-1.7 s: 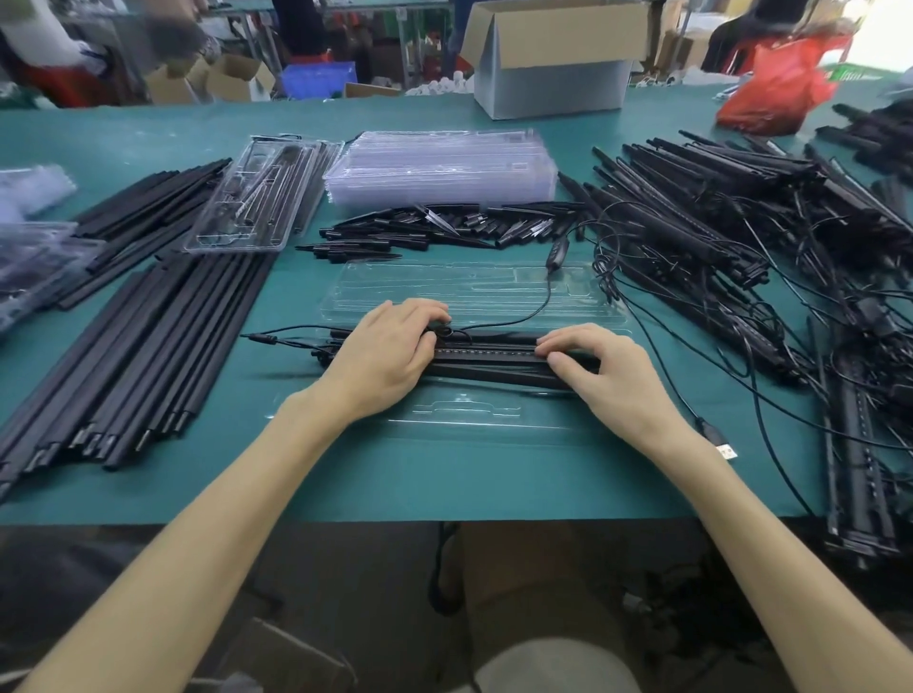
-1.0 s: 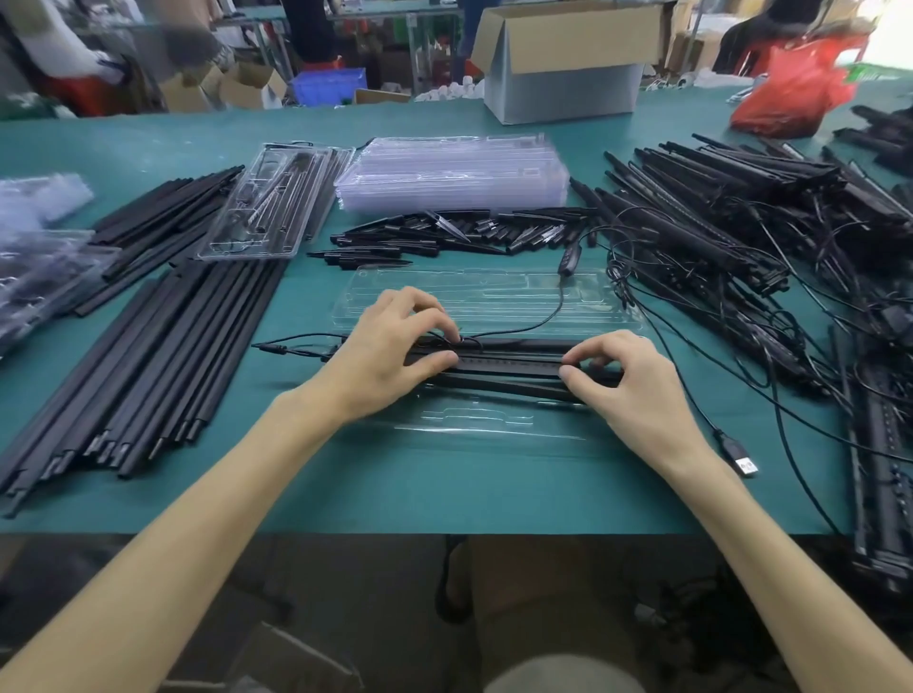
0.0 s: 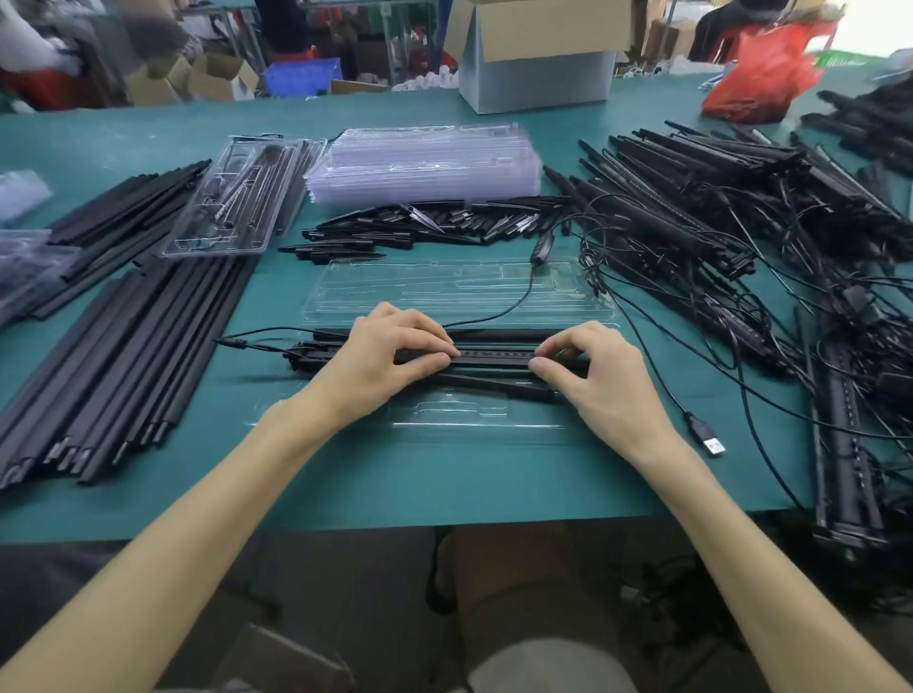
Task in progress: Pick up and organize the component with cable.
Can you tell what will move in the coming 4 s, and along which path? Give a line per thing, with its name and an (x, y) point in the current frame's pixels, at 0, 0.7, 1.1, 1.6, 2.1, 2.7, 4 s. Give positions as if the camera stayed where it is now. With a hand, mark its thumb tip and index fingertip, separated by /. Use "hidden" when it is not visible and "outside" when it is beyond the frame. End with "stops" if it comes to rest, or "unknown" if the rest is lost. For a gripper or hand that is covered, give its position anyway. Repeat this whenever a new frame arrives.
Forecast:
left hand: (449, 355)/(456, 351) (466, 359)/(484, 340) (480, 342)/(481, 343) (478, 342)/(474, 340) (497, 361)/(503, 343) (487, 353)/(495, 343) (507, 362)/(503, 336)
right hand: (534, 361)/(538, 362) (549, 348)/(547, 350) (599, 337)/(571, 324) (585, 337)/(571, 324) (578, 340)/(567, 329) (581, 353)/(559, 339) (541, 350)/(542, 338)

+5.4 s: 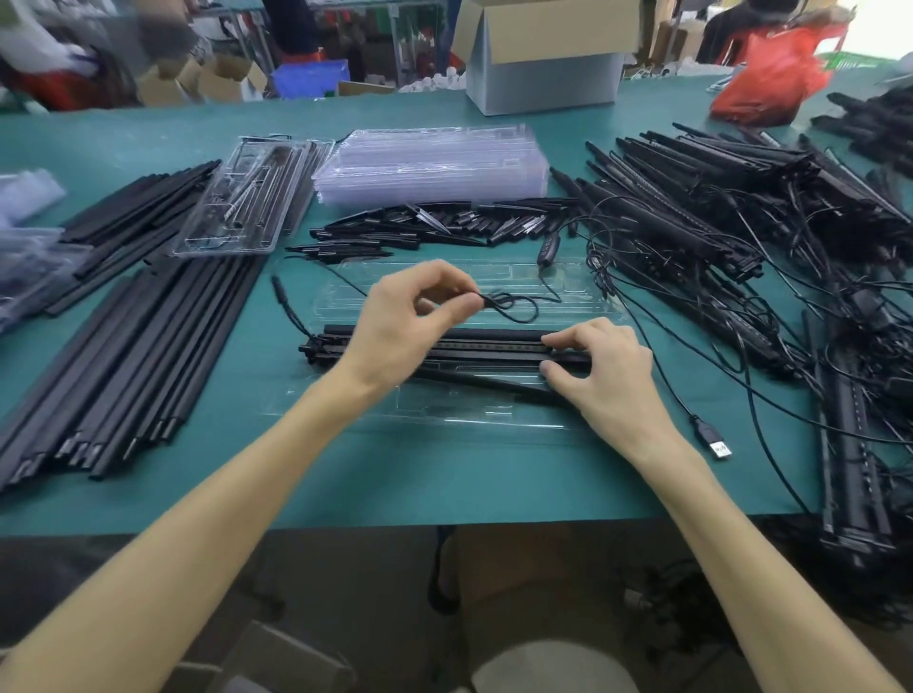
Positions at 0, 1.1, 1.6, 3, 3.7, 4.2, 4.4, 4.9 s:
left hand: (476, 303)/(473, 297) (328, 257)/(353, 264) (373, 279)/(392, 319) (415, 336)/(410, 322) (411, 333)/(412, 336) (394, 346)/(405, 336) (385, 345)/(401, 335) (485, 313)/(494, 296)
right hand: (544, 359)/(544, 340) (543, 360)/(556, 339) (563, 359)/(548, 322) (652, 343)/(637, 332) (467, 338)/(469, 341) (503, 353)/(502, 355) (521, 356)/(519, 365) (514, 359)/(515, 366)

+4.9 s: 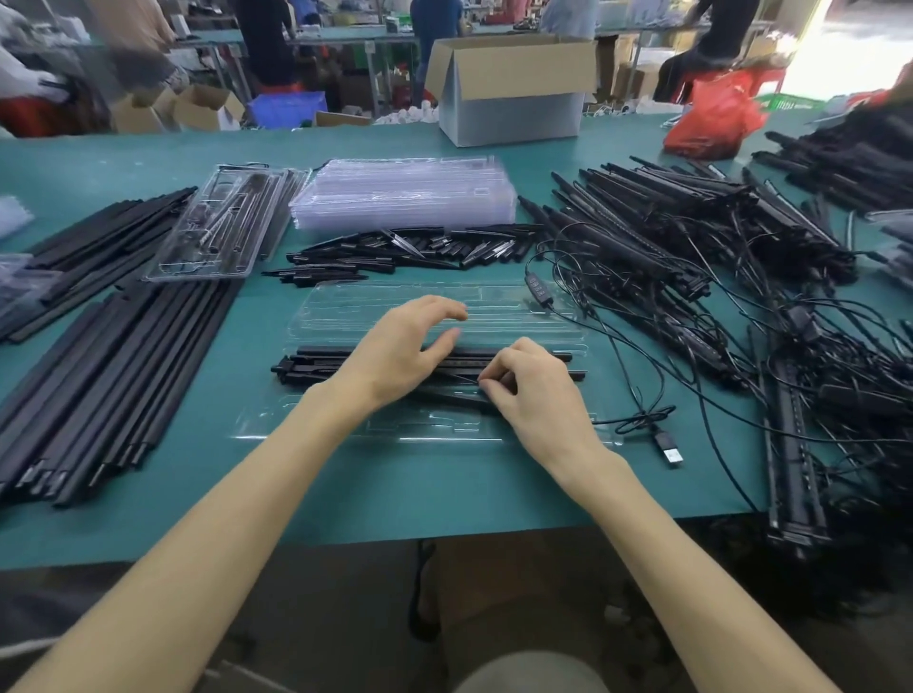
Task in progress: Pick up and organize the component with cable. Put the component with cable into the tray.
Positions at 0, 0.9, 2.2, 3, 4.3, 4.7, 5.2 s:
black light bar assembly with USB cable: (431, 372) (409, 362) (408, 359) (415, 359) (410, 355) stops
left hand: (456, 333)/(464, 316) (443, 330)/(440, 299) (445, 327)/(440, 297) (442, 328)/(439, 297) (390, 348)/(413, 325) (358, 392)/(387, 365) (408, 391)/(408, 371)
right hand: (485, 376)/(485, 383) (561, 413)/(568, 389) (434, 403)/(450, 366) (503, 292)/(520, 292) (452, 364)/(441, 354) (450, 362)/(440, 354) (443, 378)/(429, 366)

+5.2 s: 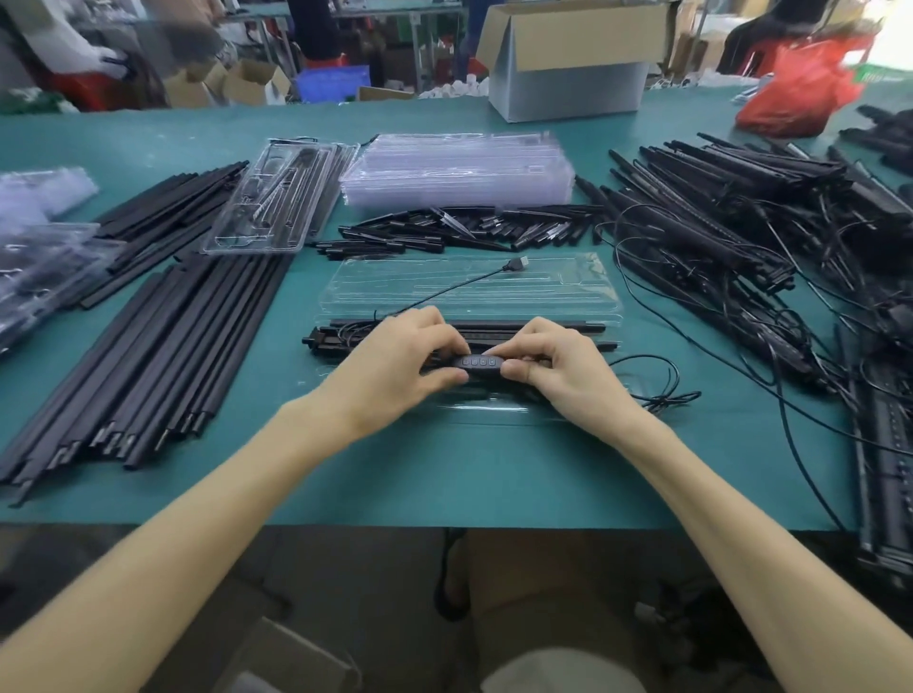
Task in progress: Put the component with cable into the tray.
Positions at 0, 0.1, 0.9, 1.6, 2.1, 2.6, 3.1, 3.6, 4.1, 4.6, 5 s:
left hand: (464, 377)/(464, 357) (460, 381)/(456, 366) (444, 392)/(444, 385) (441, 405)/(441, 381) (438, 399)/(441, 378) (504, 335)/(499, 328) (550, 356)/(527, 308) (536, 341)/(526, 309) (534, 342)/(527, 310) (536, 342)/(556, 329) (548, 376)/(576, 363)
right hand: (499, 366)/(484, 353) (494, 368)/(483, 355) (474, 383)/(479, 382) (469, 388)/(486, 390) (470, 387)/(484, 390) (624, 359)/(627, 334) (625, 410)/(661, 350) (636, 357)/(645, 319) (586, 372)/(593, 392) (575, 384)/(588, 379) (586, 376)/(592, 376)

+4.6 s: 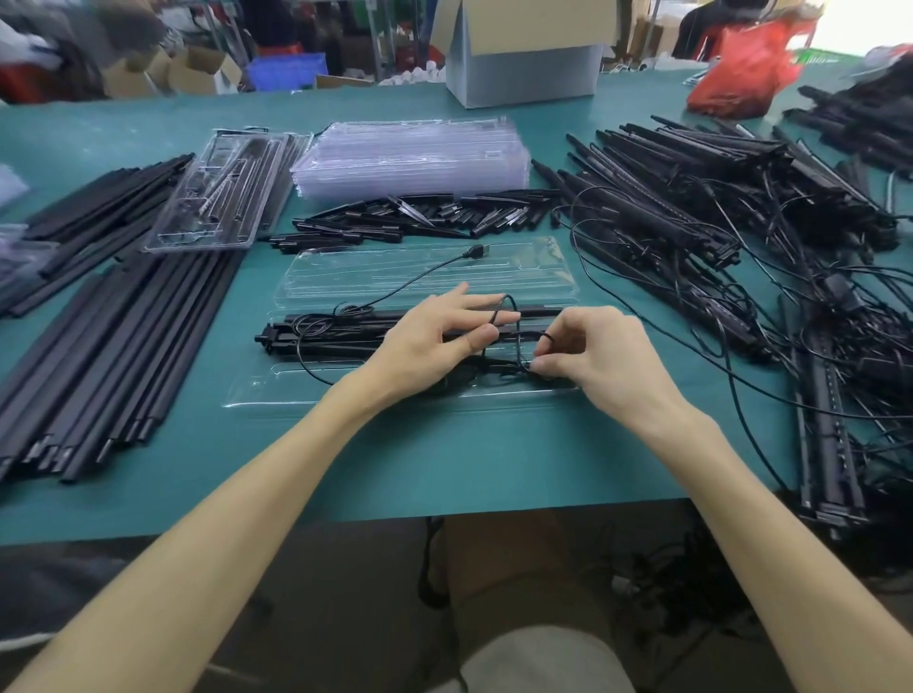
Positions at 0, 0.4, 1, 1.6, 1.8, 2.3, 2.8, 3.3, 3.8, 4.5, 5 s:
left hand: (493, 327)/(513, 313) (507, 360)/(534, 346) (511, 363)/(535, 356) (507, 366)/(523, 336) (506, 369)/(515, 332) (389, 311)/(397, 308) (377, 339)/(374, 337) (460, 358)/(432, 350) (484, 347)/(448, 349) (522, 358)/(485, 357) (525, 351)/(491, 352)
right hand: (533, 367)/(545, 360) (545, 358)/(549, 358) (510, 388)/(530, 313) (524, 377)/(548, 374) (523, 378)/(552, 376) (523, 388)/(549, 384) (519, 387)/(549, 385) (519, 386)/(551, 384) (520, 377)/(547, 384) (525, 362)/(555, 382) (526, 355)/(552, 375)

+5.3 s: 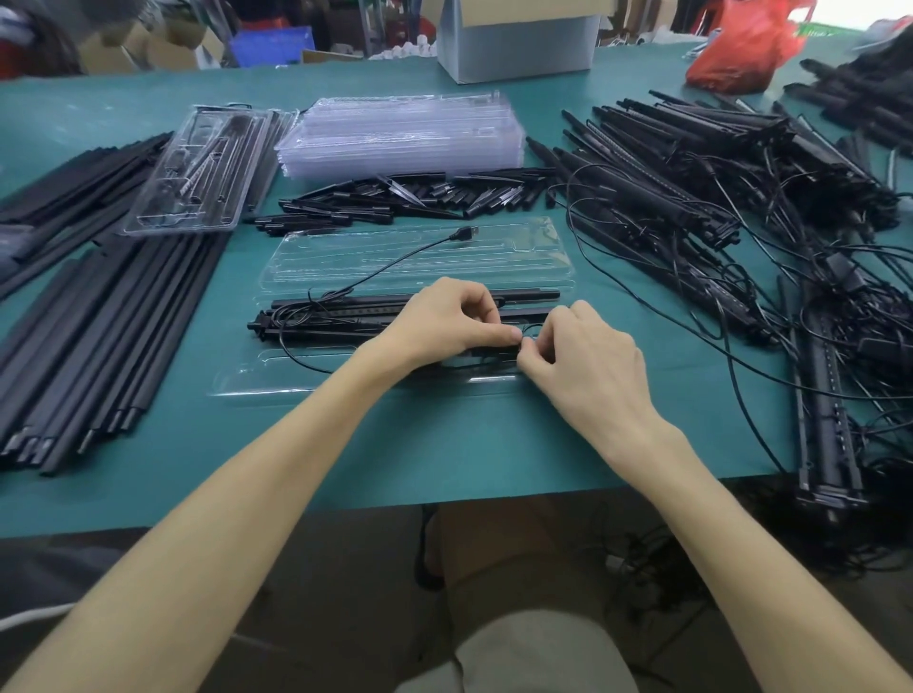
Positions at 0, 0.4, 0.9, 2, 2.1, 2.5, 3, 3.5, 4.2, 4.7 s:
left hand: (522, 334)/(492, 332) (517, 326)/(493, 330) (505, 349)/(502, 335) (520, 356)/(506, 342) (520, 355)/(506, 340) (477, 291)/(474, 292) (350, 256)/(350, 257) (188, 295)/(217, 247) (234, 281)/(250, 266) (264, 272)/(259, 259)
right hand: (527, 334)/(549, 351) (526, 334)/(531, 321) (525, 332)/(524, 324) (527, 364)/(535, 351) (524, 367)/(535, 346) stops

